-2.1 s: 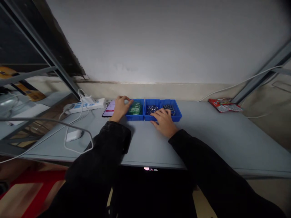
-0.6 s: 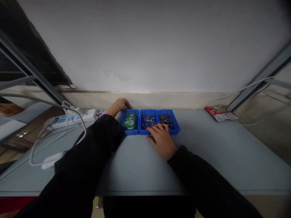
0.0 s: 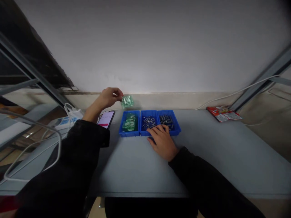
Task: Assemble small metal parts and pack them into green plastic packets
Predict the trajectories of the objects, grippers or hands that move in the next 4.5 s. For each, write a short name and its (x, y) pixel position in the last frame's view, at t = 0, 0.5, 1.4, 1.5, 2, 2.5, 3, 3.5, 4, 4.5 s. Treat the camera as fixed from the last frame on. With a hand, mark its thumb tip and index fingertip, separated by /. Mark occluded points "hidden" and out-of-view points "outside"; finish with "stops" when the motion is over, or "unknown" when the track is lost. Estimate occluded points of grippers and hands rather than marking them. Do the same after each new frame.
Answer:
green plastic packet: (128, 101) (132, 118) stops
blue plastic bin: (149, 121) (149, 121) (151, 129) (151, 130) (152, 133) (150, 127) (150, 123) (150, 126) stops
pile of metal screws: (149, 122) (149, 122) (152, 133) (152, 132) (153, 149) stops
left hand: (123, 99)/(123, 98) (137, 106)/(137, 105) (149, 116)/(148, 116) (149, 120)/(148, 119) (150, 137)/(149, 136) (150, 114)/(148, 113) (149, 113)/(148, 109) (145, 132)/(145, 131) (145, 133)/(144, 133) (143, 131)/(144, 130)
right hand: (148, 138)/(146, 131) (151, 135)/(148, 135) (145, 154)/(138, 149) (146, 154)/(138, 148) (145, 155)/(137, 153) (146, 157)/(138, 153) (144, 157)/(138, 151) (160, 130)/(158, 127) (158, 133)/(157, 131) (164, 140)/(165, 141)

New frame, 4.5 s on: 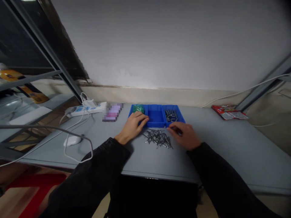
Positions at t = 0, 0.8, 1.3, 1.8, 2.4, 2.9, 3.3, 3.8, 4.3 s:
small metal screw: hidden hidden hidden hidden (167, 134) (168, 135) (168, 134) (164, 111) (157, 113)
left hand: (148, 119)/(149, 120) (151, 123)/(152, 124) (153, 124)/(154, 124) (154, 124)/(155, 126) (155, 125)/(155, 126) (154, 125)/(155, 126) (154, 125)/(155, 126) (162, 118)/(165, 112) (157, 119)/(158, 115)
right hand: (168, 128)/(169, 130) (173, 139)/(168, 139) (171, 136)/(170, 139) (169, 139)/(167, 138) (169, 135)/(166, 135) (168, 136)/(168, 137) (170, 133)/(170, 136) (165, 113)/(164, 108) (158, 117)/(156, 114)

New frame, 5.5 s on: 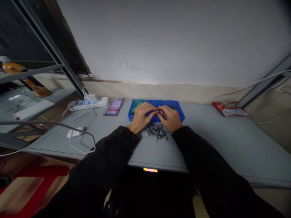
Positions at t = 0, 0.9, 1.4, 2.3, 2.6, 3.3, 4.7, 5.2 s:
left hand: (158, 112)/(158, 111) (157, 110)/(157, 110) (157, 111)/(158, 111) (156, 110)/(157, 111) (156, 110)/(157, 111) (156, 110)/(157, 110) (164, 126)/(163, 126) (160, 112)/(162, 109)
right hand: (158, 113)/(156, 110) (160, 111)/(157, 110) (159, 111)/(158, 113) (159, 111)/(158, 111) (159, 110)/(159, 113) (160, 111)/(158, 111) (166, 105)/(164, 107) (163, 108)/(163, 113)

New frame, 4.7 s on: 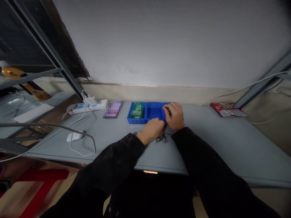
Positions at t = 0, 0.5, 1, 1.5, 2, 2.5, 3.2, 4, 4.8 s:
left hand: (164, 128)/(162, 128) (159, 115)/(160, 112) (157, 113)/(157, 112) (158, 114)/(157, 114) (157, 113)/(157, 115) (157, 113)/(157, 114) (157, 116)/(157, 115) (163, 128)/(162, 127) (159, 119)/(158, 119)
right hand: (164, 108)/(163, 109) (162, 111)/(162, 115) (160, 112)/(159, 114) (160, 113)/(158, 114) (160, 113)/(159, 116) (160, 112)/(160, 115) (163, 108)/(162, 107) (162, 110)/(160, 111) (159, 113)/(161, 117)

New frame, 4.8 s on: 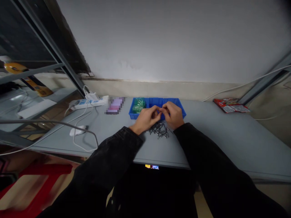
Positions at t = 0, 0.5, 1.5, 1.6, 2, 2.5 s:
left hand: (161, 114)/(160, 114) (157, 108)/(158, 106) (158, 108)/(158, 110) stops
right hand: (161, 108)/(163, 111) (160, 108)/(158, 107) stops

